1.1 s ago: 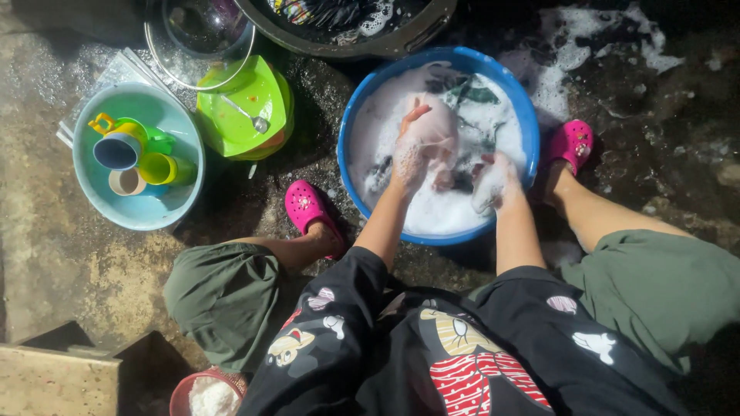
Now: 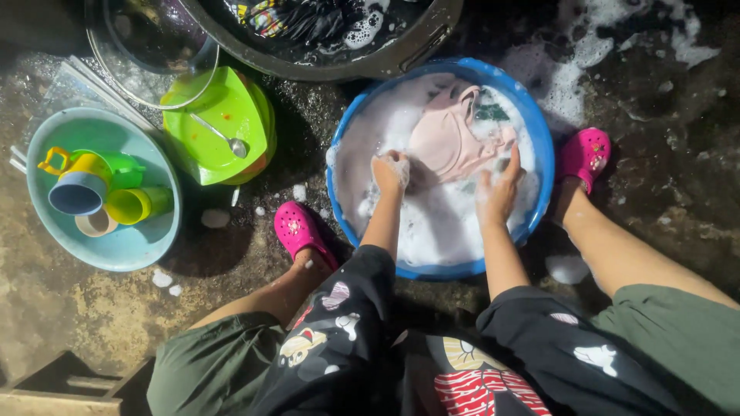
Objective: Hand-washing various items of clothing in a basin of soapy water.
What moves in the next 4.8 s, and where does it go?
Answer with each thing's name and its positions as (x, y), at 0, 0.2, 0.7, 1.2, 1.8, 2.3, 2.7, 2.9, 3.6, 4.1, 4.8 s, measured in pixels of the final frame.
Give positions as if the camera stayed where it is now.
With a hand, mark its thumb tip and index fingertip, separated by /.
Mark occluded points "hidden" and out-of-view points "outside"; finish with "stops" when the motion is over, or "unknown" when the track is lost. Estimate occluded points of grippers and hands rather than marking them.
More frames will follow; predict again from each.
pale pink bra: (451, 139) (449, 139) (458, 163) (423, 178) (403, 178) (391, 182) (389, 180) (393, 202) (401, 205) (410, 178) (416, 178)
brown scrub brush: (490, 176) (474, 150) hidden hidden hidden hidden hidden hidden hidden (454, 171) (395, 199)
left hand: (404, 153)/(398, 158) (416, 146)/(413, 159) (397, 163)/(410, 163) (386, 173)/(407, 181) (373, 177)/(387, 180) (368, 175)/(387, 167) (367, 175)/(378, 183) (374, 185)/(379, 194) (395, 182)/(397, 178) (397, 203)/(401, 194) (399, 194)/(396, 197)
right hand: (482, 174)/(515, 147) (470, 152)/(494, 129) (431, 148)/(434, 131) (400, 166)/(400, 153) (391, 172)/(395, 157) (402, 172)/(406, 161) (387, 175)/(391, 166) (404, 189)/(406, 181) (411, 179)/(411, 174) (464, 145)/(462, 144) (387, 197)/(388, 181)

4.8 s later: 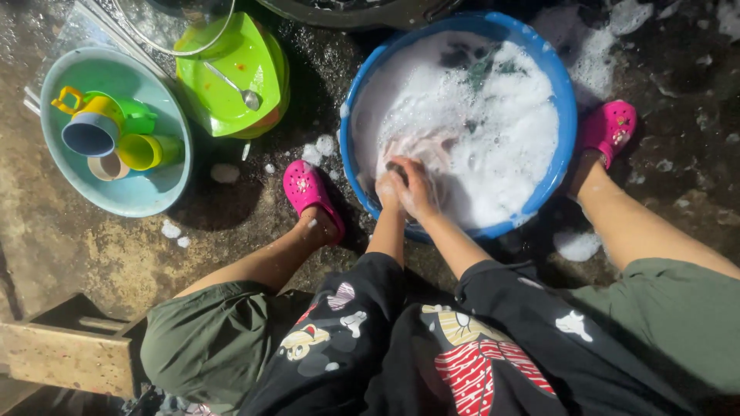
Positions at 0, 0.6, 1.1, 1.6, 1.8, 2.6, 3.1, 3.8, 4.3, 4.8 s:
pale pink bra: (423, 156) (398, 185) (373, 172) (387, 198) (381, 194) (395, 125) (371, 160) (361, 183) (404, 159) (445, 179)
brown scrub brush: (400, 176) (405, 168) (379, 167) (385, 163) (355, 157) (443, 145) (365, 171) (442, 164) (515, 158) (515, 158)
left hand: (406, 172)/(402, 175) (378, 178)/(391, 169) (345, 171)/(350, 162) (357, 174)/(361, 176) (354, 177)/(356, 171) (383, 135)/(386, 126) (351, 177)/(358, 178) (334, 181)/(344, 184) (420, 163)/(418, 153) (428, 193)/(420, 171)
right hand: (391, 173)/(393, 158) (398, 169)/(401, 160) (381, 170)/(384, 158) (386, 162)/(388, 153) (372, 165)/(372, 155) (454, 124)/(451, 114) (371, 164)/(374, 150) (375, 175)/(372, 161) (415, 138)/(414, 133) (434, 140)/(450, 137)

